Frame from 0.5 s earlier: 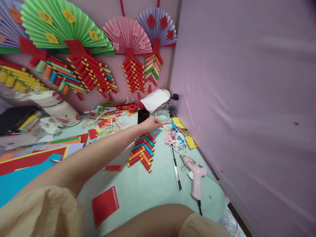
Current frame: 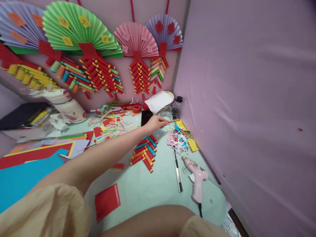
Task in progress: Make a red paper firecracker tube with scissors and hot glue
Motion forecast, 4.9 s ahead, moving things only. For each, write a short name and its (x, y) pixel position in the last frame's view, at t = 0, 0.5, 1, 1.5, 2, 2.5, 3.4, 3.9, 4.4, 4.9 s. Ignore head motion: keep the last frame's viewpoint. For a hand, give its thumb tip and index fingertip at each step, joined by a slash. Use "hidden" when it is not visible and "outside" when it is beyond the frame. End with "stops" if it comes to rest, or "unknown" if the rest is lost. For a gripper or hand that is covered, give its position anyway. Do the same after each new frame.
pink hot glue gun: (198, 175) (198, 175) (198, 175) (198, 175) (198, 175) (193, 165) (169, 202) (152, 215) (150, 214) (149, 212)
thin red paper strip: (172, 121) (143, 129) (106, 201) (125, 202) (138, 208) (150, 201) stops
fringed red paper square: (108, 201) (108, 201) (108, 201) (108, 201) (108, 201) (112, 200) (116, 205) (116, 205) stops
left hand: (169, 123)/(169, 124) (138, 135)/(137, 135) (101, 194)/(107, 190) (114, 219)/(119, 217) (120, 229)/(127, 230) (107, 210)/(113, 194) (103, 227)/(116, 193) (105, 227)/(116, 194) stops

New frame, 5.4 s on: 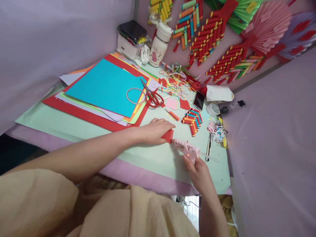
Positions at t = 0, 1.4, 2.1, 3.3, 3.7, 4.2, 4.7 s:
pink hot glue gun: (190, 152) (229, 152) (220, 152) (220, 160) stops
thin red paper strip: (189, 148) (189, 148) (189, 148) (189, 150) (186, 151) (182, 159) (184, 146)
right hand: (184, 156)/(183, 159) (223, 160)/(221, 158) (211, 156)/(210, 150) (192, 159)/(189, 156) (193, 158)/(189, 157) (184, 171)/(184, 161) (190, 151)/(186, 150)

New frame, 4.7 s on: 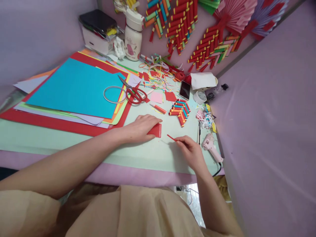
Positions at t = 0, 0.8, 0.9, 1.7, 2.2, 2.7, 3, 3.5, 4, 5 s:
thin red paper strip: (172, 138) (165, 135) (166, 136) (162, 133) (162, 133) (162, 133) (162, 133) (162, 134) hidden hidden
right hand: (178, 142)/(175, 142) (169, 137)/(169, 136) (168, 137)/(170, 133) (167, 137)/(162, 135) stops

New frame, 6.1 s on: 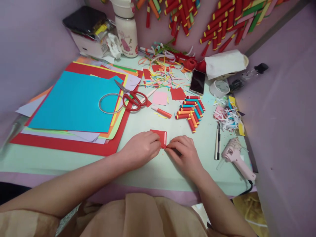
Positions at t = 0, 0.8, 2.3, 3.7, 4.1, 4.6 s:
right hand: (168, 148)/(168, 149) (166, 145)/(169, 148) (165, 129)/(160, 130) (169, 147)/(165, 148) (167, 145)/(166, 147) (167, 143)/(167, 146)

